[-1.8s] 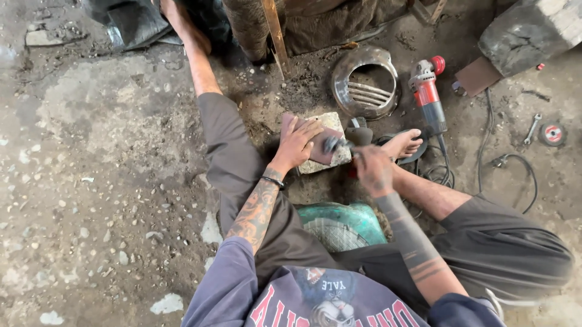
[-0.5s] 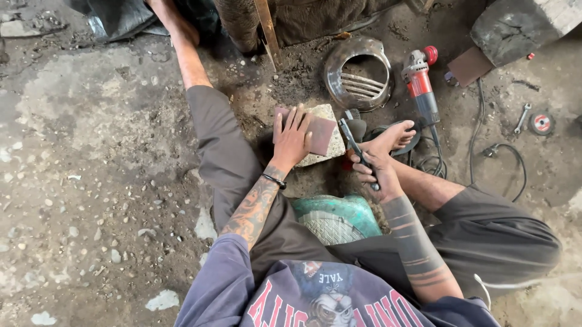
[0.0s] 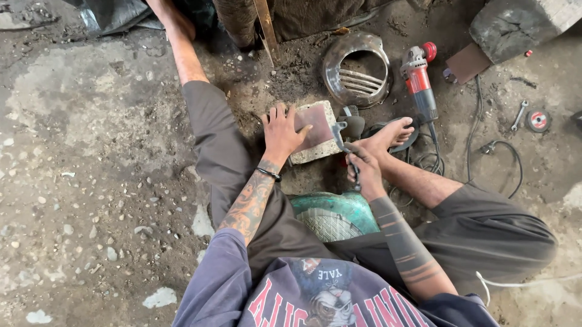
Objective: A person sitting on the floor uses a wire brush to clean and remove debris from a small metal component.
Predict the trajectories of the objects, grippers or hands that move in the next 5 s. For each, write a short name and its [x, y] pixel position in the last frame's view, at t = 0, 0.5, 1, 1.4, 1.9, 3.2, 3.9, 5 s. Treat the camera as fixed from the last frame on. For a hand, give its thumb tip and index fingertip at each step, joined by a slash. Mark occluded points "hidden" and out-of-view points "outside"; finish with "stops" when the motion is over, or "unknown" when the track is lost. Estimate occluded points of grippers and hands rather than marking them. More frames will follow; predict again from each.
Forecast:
metal lever handle: [347, 153] [331, 143] [334, 142] [330, 146] [335, 138] [326, 146] [326, 131] [331, 141]
left hand: [311, 128]/[292, 107] [305, 124]/[295, 104] [305, 123]/[309, 109] stops
right hand: [350, 154]/[345, 143] [333, 152]/[326, 138] [335, 147]/[330, 132] [331, 156]/[323, 142] [334, 153]/[328, 139] [328, 156]/[323, 140] [328, 145]/[323, 129] [329, 155]/[328, 148]

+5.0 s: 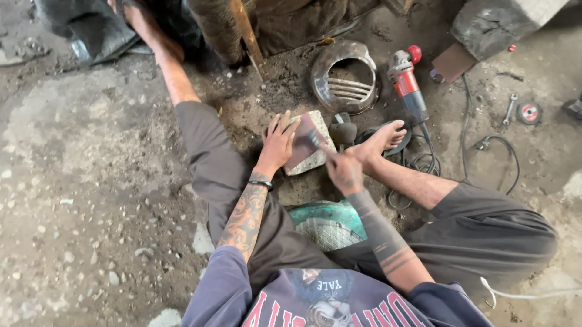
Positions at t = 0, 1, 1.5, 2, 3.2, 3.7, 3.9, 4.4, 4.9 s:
metal lever handle: [324, 150] [316, 161] [313, 165] [314, 161] [325, 149] [314, 160] [318, 156] [325, 142] [327, 143]
right hand: [323, 164]/[321, 157] [320, 167]/[317, 159] [318, 170]/[316, 164] [319, 164]/[318, 159] [347, 153]/[349, 152] [323, 165]/[315, 155] [324, 161]/[323, 156] [326, 157]/[321, 147] [326, 159]/[322, 150]

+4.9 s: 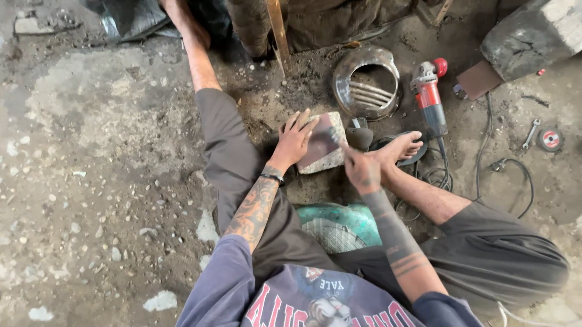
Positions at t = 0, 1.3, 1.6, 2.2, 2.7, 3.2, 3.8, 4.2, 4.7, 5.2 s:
metal lever handle: [343, 145] [328, 161] [331, 158] [341, 149] [329, 159] [323, 164] [328, 162] [337, 148] [342, 143] [340, 151]
right hand: [340, 161]/[337, 151] [335, 168]/[332, 159] [338, 166]/[333, 155] [340, 163]/[337, 155] [335, 166]/[331, 156] [332, 173]/[330, 166] [334, 168]/[330, 160] [341, 161]/[336, 150] [342, 160]/[339, 152] [338, 161]/[336, 158]

